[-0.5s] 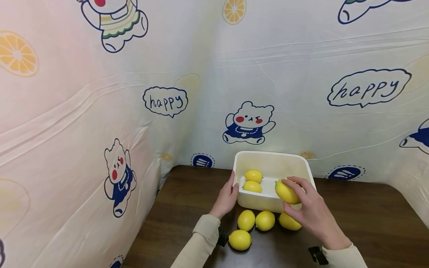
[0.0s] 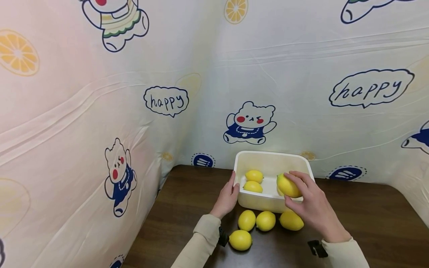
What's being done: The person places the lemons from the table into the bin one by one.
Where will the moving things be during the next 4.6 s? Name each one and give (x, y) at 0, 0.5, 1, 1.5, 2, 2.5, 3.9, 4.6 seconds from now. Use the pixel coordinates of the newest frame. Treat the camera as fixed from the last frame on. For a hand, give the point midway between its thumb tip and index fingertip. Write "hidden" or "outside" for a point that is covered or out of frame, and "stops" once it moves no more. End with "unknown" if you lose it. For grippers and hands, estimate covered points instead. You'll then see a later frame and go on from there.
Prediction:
yellow lemon: (289, 185) (288, 184) (285, 184) (284, 184) (271, 182) stops
right hand: (280, 187) (279, 185) (277, 184) (275, 183) (279, 184) (277, 184) (246, 225) (231, 242)

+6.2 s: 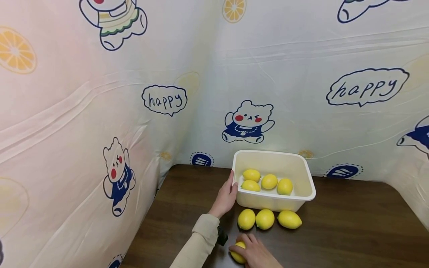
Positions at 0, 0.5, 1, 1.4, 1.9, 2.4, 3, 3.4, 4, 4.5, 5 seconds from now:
yellow lemon: (240, 252) (242, 252) (242, 251) (243, 250) (245, 247) (247, 242) (249, 233) (250, 227) (254, 221) (259, 214) (263, 207)
right hand: (228, 259) (231, 260) (231, 258) (233, 256) (234, 252) (235, 248) (236, 237) (238, 231) (243, 226) (246, 218) (250, 211)

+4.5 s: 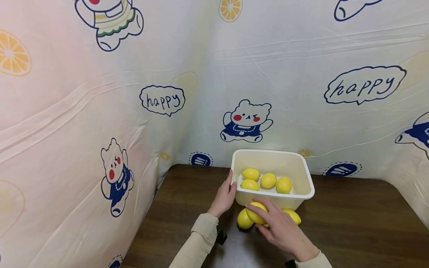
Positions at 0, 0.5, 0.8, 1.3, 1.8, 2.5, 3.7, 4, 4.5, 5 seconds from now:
yellow lemon: (257, 213) (262, 206) (264, 202) (267, 198) (273, 191) (283, 185) (280, 182) (278, 182) (265, 190) hidden
right hand: (245, 218) (249, 211) (251, 206) (254, 202) (260, 196) (272, 187) stops

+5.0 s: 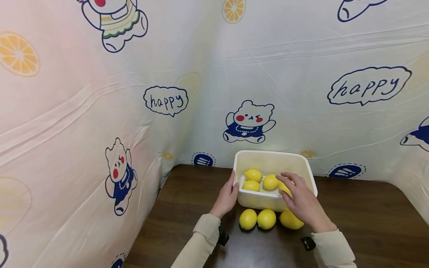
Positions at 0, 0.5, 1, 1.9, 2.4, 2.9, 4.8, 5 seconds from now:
yellow lemon: (266, 219) (266, 219) (266, 219) (266, 219) (266, 219) (266, 220) (266, 237) (266, 237)
right hand: (273, 185) (271, 187) (266, 194) (246, 217) (253, 221) (255, 224) (255, 240) (255, 241)

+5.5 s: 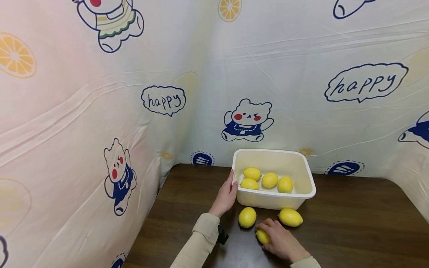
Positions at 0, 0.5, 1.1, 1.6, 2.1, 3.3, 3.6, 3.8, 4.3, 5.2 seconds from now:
yellow lemon: (265, 235) (265, 235) (265, 235) (265, 232) (265, 229) (266, 213) (269, 208) (271, 204) (274, 197) (290, 184)
right hand: (254, 239) (254, 239) (253, 238) (253, 234) (252, 230) (252, 215) (255, 208) (257, 205) (261, 198) (278, 186)

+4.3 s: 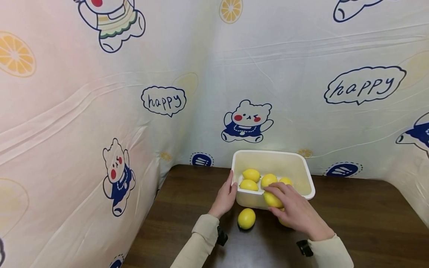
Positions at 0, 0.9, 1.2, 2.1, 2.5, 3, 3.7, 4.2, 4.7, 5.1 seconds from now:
yellow lemon: (274, 198) (290, 185) (293, 183) (293, 180) (287, 182) stops
right hand: (261, 199) (277, 187) (281, 185) (281, 181) (284, 179) (285, 180) (290, 184) (292, 202) (290, 222) (285, 222)

